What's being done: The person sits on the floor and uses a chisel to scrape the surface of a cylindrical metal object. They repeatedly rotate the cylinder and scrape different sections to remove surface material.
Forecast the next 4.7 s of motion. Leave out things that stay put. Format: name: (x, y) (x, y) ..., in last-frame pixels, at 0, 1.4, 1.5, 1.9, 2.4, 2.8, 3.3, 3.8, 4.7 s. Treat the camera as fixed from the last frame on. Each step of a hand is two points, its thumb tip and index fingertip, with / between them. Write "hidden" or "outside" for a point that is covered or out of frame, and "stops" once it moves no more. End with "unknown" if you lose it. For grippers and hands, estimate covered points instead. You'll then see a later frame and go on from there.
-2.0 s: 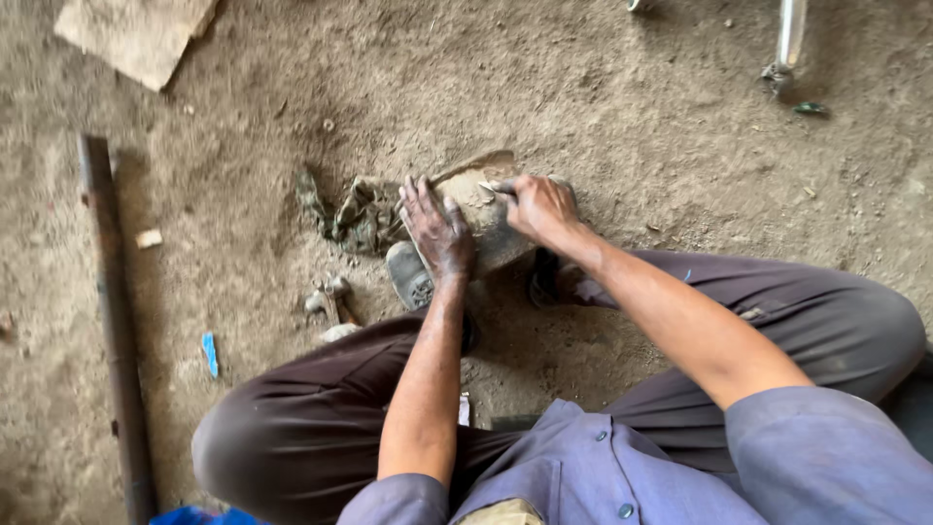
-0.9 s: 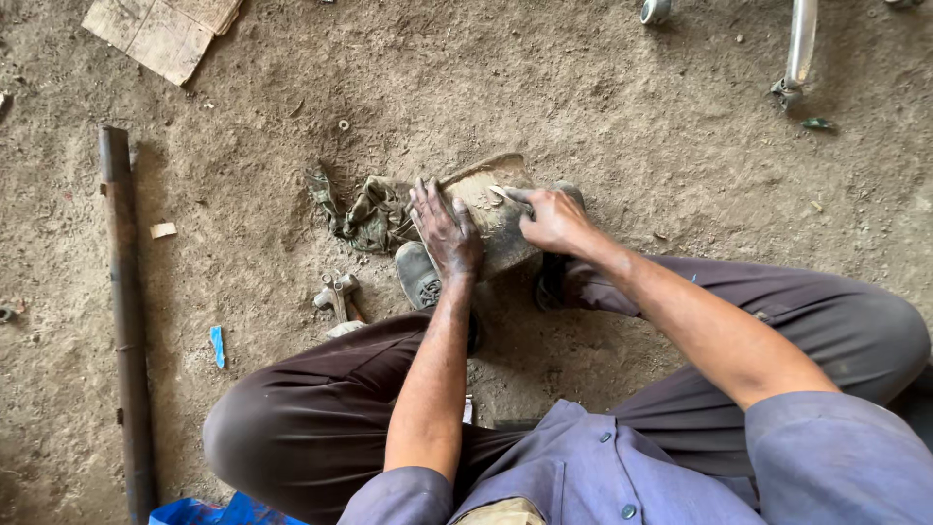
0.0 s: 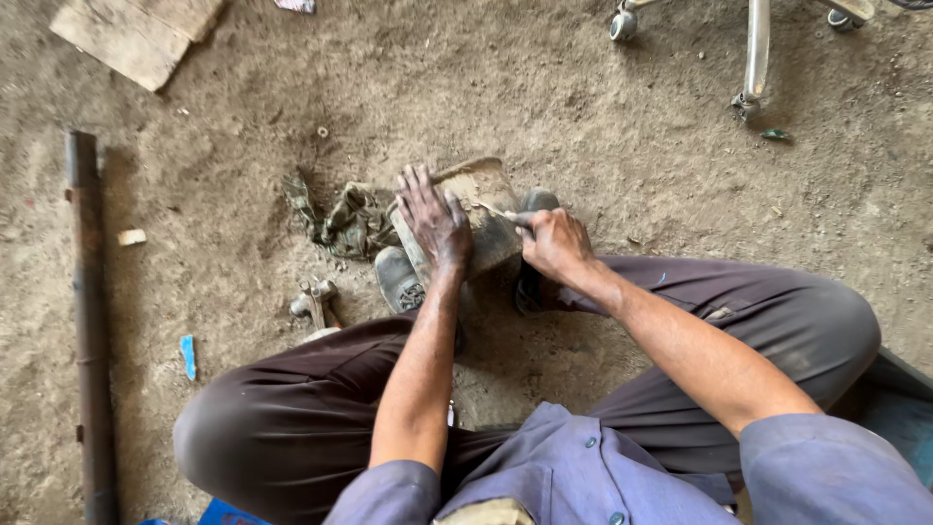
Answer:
flat steel chisel blade: (501, 214) (499, 207) (503, 214) (502, 211) (497, 202) (504, 202) (502, 201) (495, 183) (505, 186)
right hand: (525, 227)/(515, 221) (528, 221)/(514, 216) (532, 230)/(516, 220) (526, 226)/(510, 215) (522, 217)/(504, 201) (527, 219)/(514, 208) (525, 217)/(509, 203) (511, 204)/(508, 199) (508, 200)/(503, 185)

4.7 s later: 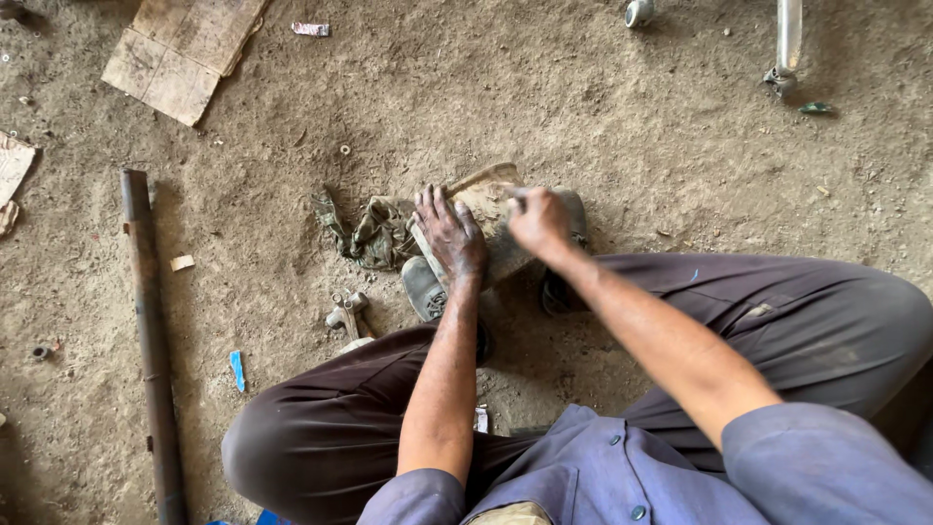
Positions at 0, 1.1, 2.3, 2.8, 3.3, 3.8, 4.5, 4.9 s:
right hand: (515, 205)/(509, 189) (535, 201)/(526, 192) (520, 206)/(517, 202) (546, 201)/(541, 205) (542, 196)/(533, 186) (525, 197)/(520, 189) stops

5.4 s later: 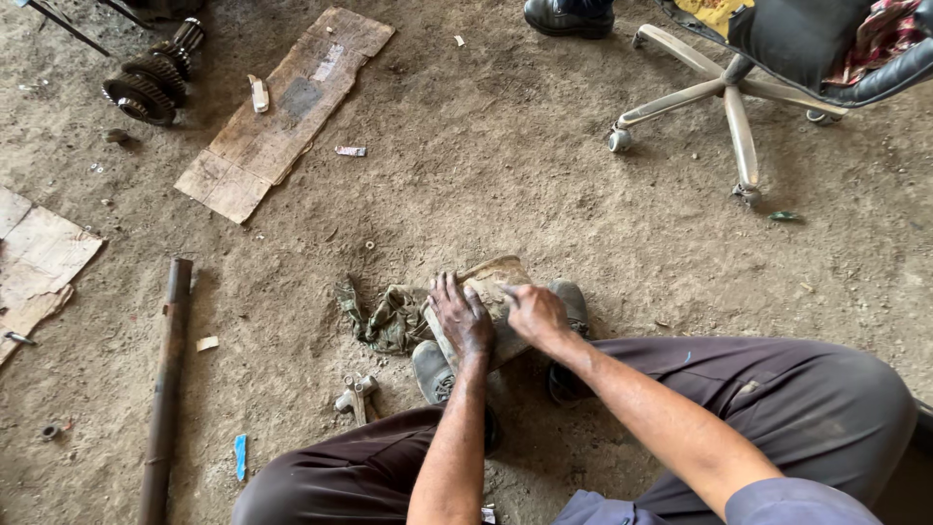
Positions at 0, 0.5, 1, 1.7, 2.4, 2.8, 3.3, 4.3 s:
rusty metal cylinder: (488, 314) (487, 314) (489, 298) (503, 304) (509, 285) (500, 287) (486, 278) (493, 293)
flat steel chisel blade: (504, 289) (498, 295) (547, 276) (582, 290) (595, 278) (575, 296) (588, 294) (562, 325)
left hand: (466, 287)/(450, 273) (465, 288)/(449, 275) (469, 268)/(448, 255) (464, 228)/(465, 242) (421, 281)/(432, 282) (432, 270)/(455, 286) (445, 212)/(465, 206) (450, 231)/(478, 235)
right hand: (515, 300)/(508, 291) (506, 304)/(501, 294) (534, 287)/(544, 300) (558, 287)/(548, 293) (573, 279)/(569, 299) (555, 298)/(548, 306) (564, 294)/(547, 298) (554, 310)/(542, 316)

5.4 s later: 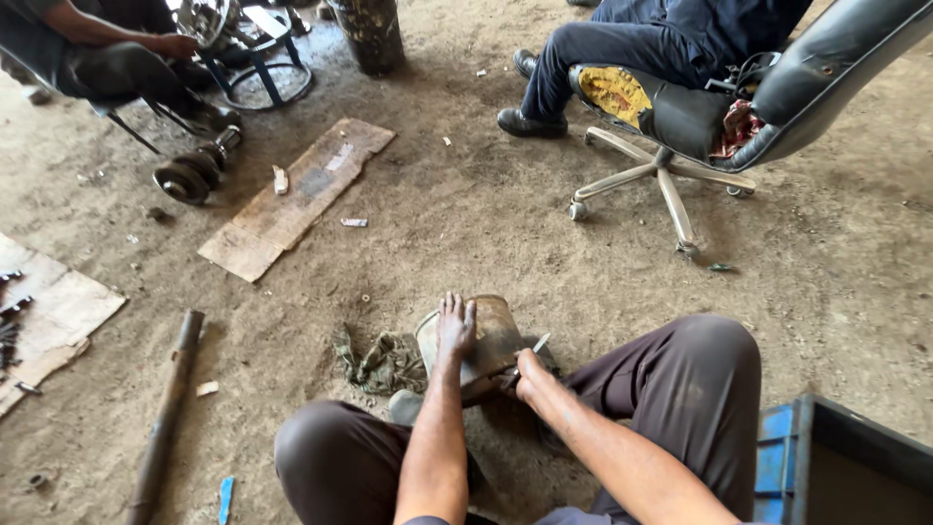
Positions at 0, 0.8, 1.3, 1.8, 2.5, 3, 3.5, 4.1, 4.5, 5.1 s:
rusty metal cylinder: (475, 344) (468, 340) (462, 327) (462, 327) (471, 331) (474, 339) (475, 339) (471, 340) (469, 338) (469, 353)
flat steel chisel blade: (534, 350) (499, 342) (475, 337) (471, 323) (461, 300) (460, 304) (462, 304) (457, 302) (456, 305) (450, 316)
left hand: (475, 301)/(458, 290) (460, 319)/(434, 295) (457, 348)/(459, 338) (448, 318)/(447, 321) (438, 302)/(440, 303) (441, 310)/(440, 310) (443, 309)/(443, 314) (438, 305)/(437, 306) (438, 311)/(437, 314) (435, 319)/(432, 324)
right hand: (511, 343)/(498, 345) (514, 333)/(528, 337) (492, 337)/(490, 328) (491, 319)/(487, 310) (470, 300)/(478, 296) (480, 301)/(477, 301) (473, 300)/(479, 300) (479, 295)/(473, 294) (473, 297)/(474, 295) (462, 310)/(470, 310)

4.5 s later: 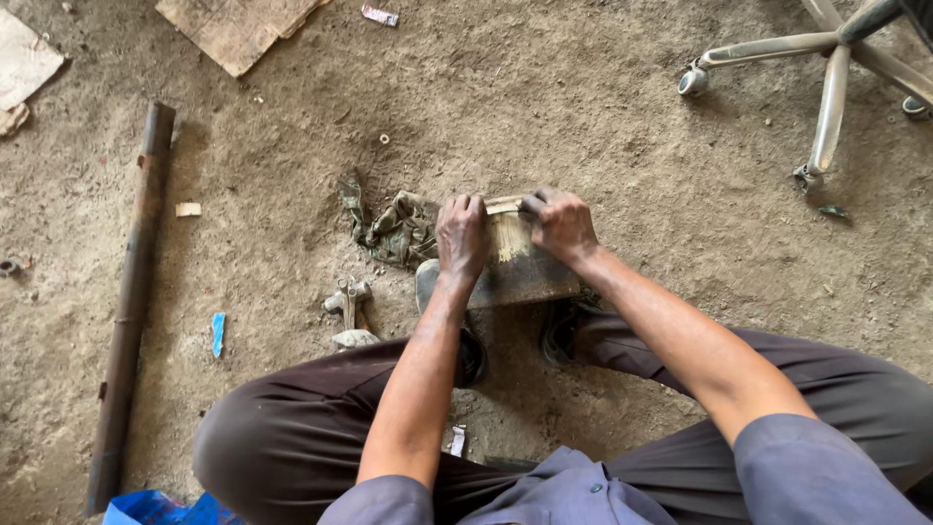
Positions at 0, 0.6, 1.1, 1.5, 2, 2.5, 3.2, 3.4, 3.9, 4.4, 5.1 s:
rusty metal cylinder: (510, 251) (505, 267) (507, 247) (509, 258) (512, 253) (511, 259) (506, 244) (497, 231) (496, 241) (503, 254) (505, 249)
flat steel chisel blade: (504, 207) (493, 218) (514, 262) (516, 226) (517, 239) (524, 262) (520, 254) (517, 259) (515, 269) (519, 292) (518, 260)
left hand: (481, 208)/(479, 211) (475, 217)/(470, 223) (486, 265)/(486, 252) (487, 228)/(489, 221) (492, 242)/(492, 232) (497, 261)/(496, 253) (497, 246)/(495, 243) (502, 262)/(494, 251) (492, 267)/(493, 245) (486, 288)/(487, 278) (481, 251)/(484, 247)
right hand: (527, 202)/(530, 200) (510, 215)/(520, 217) (537, 268)/(533, 246) (541, 234)/(543, 241) (541, 242)/(542, 234) (540, 267)/(537, 256) (534, 260)/(540, 252) (532, 260)/(537, 254) (540, 277)/(544, 263) (549, 290)/(543, 284) (543, 260)/(539, 251)

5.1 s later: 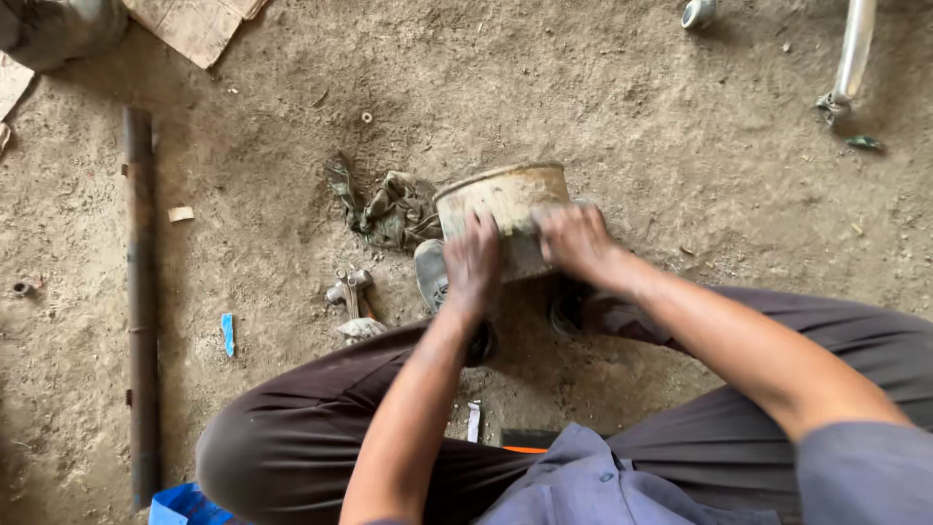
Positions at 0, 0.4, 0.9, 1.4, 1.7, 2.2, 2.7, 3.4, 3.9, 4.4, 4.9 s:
rusty metal cylinder: (504, 220) (498, 231) (498, 233) (503, 247) (497, 230) (498, 233) (498, 219) (504, 234) (506, 227) (503, 239) (505, 228)
flat steel chisel blade: (520, 230) (510, 252) (510, 233) (517, 252) (512, 228) (520, 247) (521, 246) (518, 217) (518, 210) (525, 227) (531, 233)
left hand: (479, 227)/(481, 222) (485, 252)/(479, 228) (482, 239)/(478, 216) (495, 250)/(489, 244) (481, 230)/(480, 222) (478, 253)/(484, 236) (486, 259)/(485, 247) (496, 214)/(486, 206) (494, 206)/(486, 196) (499, 221)/(497, 208) (509, 236)/(505, 222)
right hand: (548, 227)/(543, 217) (539, 259)/(534, 242) (534, 236)/(532, 224) (539, 256)/(543, 252) (546, 230)/(538, 219) (551, 248)/(546, 237) (551, 250)/(546, 233) (549, 216)/(547, 215) (551, 213)/(553, 218) (552, 233)/(545, 225) (551, 234)/(555, 235)

